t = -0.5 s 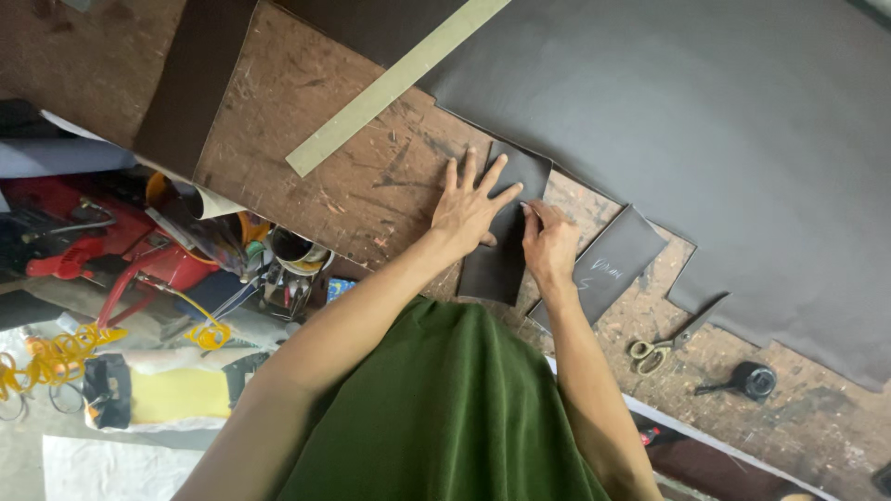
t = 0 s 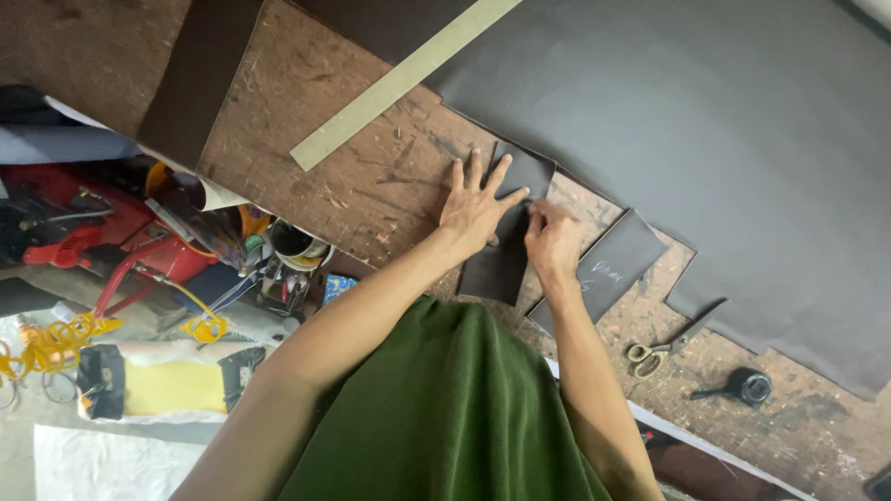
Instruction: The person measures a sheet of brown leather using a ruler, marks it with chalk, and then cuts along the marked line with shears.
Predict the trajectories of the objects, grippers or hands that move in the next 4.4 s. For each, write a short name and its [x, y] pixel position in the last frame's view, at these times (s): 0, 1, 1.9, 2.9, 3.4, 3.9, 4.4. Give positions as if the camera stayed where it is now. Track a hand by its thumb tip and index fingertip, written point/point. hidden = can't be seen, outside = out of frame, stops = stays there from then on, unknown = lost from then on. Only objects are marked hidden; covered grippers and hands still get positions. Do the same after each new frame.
brown leather rectangle with beige backing: [507, 227] [507, 227] [507, 227] hidden hidden hidden [437, 204]
brown leather rectangle with beige backing: [607, 271] [607, 271] [599, 269] [487, 218] [439, 205] [400, 188] [414, 187]
small white marking chalk: [528, 205] [516, 226] [617, 314] [487, 263] [533, 289] [649, 348] [531, 298]
brass-handled shears: [671, 345] [671, 345] [671, 345] [671, 345] [671, 345] [694, 341] [650, 312]
left hand: [489, 239]/[526, 188] [488, 255]/[526, 184] [486, 228]/[473, 189] [477, 226]/[477, 216] [424, 203]/[419, 187] [370, 172]/[359, 156] [386, 162]/[379, 145]
right hand: [535, 209]/[535, 204] [519, 231]/[518, 225] [601, 300]/[615, 305] [466, 263]/[476, 243] [521, 277]/[525, 274] [643, 332]/[662, 340] [527, 292]/[539, 280]

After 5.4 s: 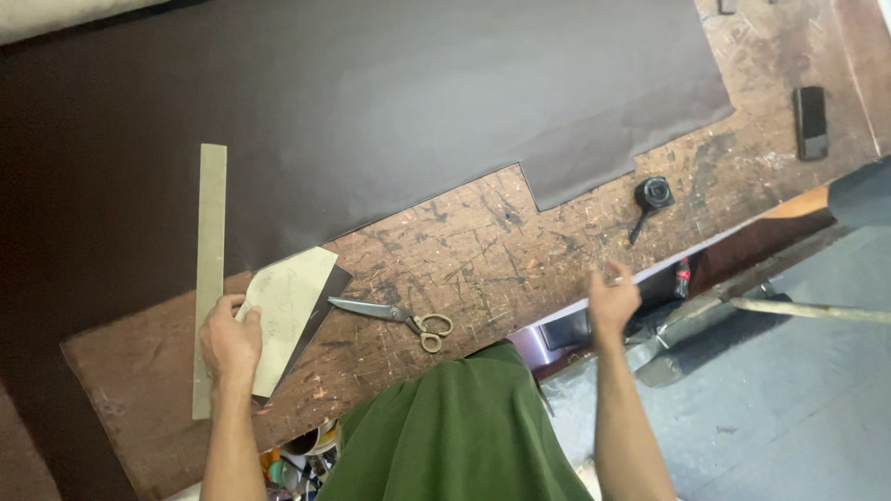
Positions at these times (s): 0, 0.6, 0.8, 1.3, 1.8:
brown leather rectangle with beige backing: [312, 319] [284, 356] [286, 386] [400, 276] [405, 258]
brown leather rectangle with beige backing: [283, 315] [254, 334] [252, 368] [358, 278] [367, 266]
small white marking chalk: [613, 277] [557, 282] [537, 283] [482, 288] [556, 266]
black tape measure with strap: [653, 193] [644, 231] [582, 260] [441, 304] [441, 304]
left hand: [255, 311]/[240, 302] [229, 328]/[213, 332] [235, 326]/[217, 328] [332, 276]/[322, 273] [352, 274]/[336, 270]
right hand: [594, 268]/[608, 263] [621, 240]/[649, 225] [560, 276]/[583, 250] [467, 297]/[461, 270] [541, 252]/[541, 252]

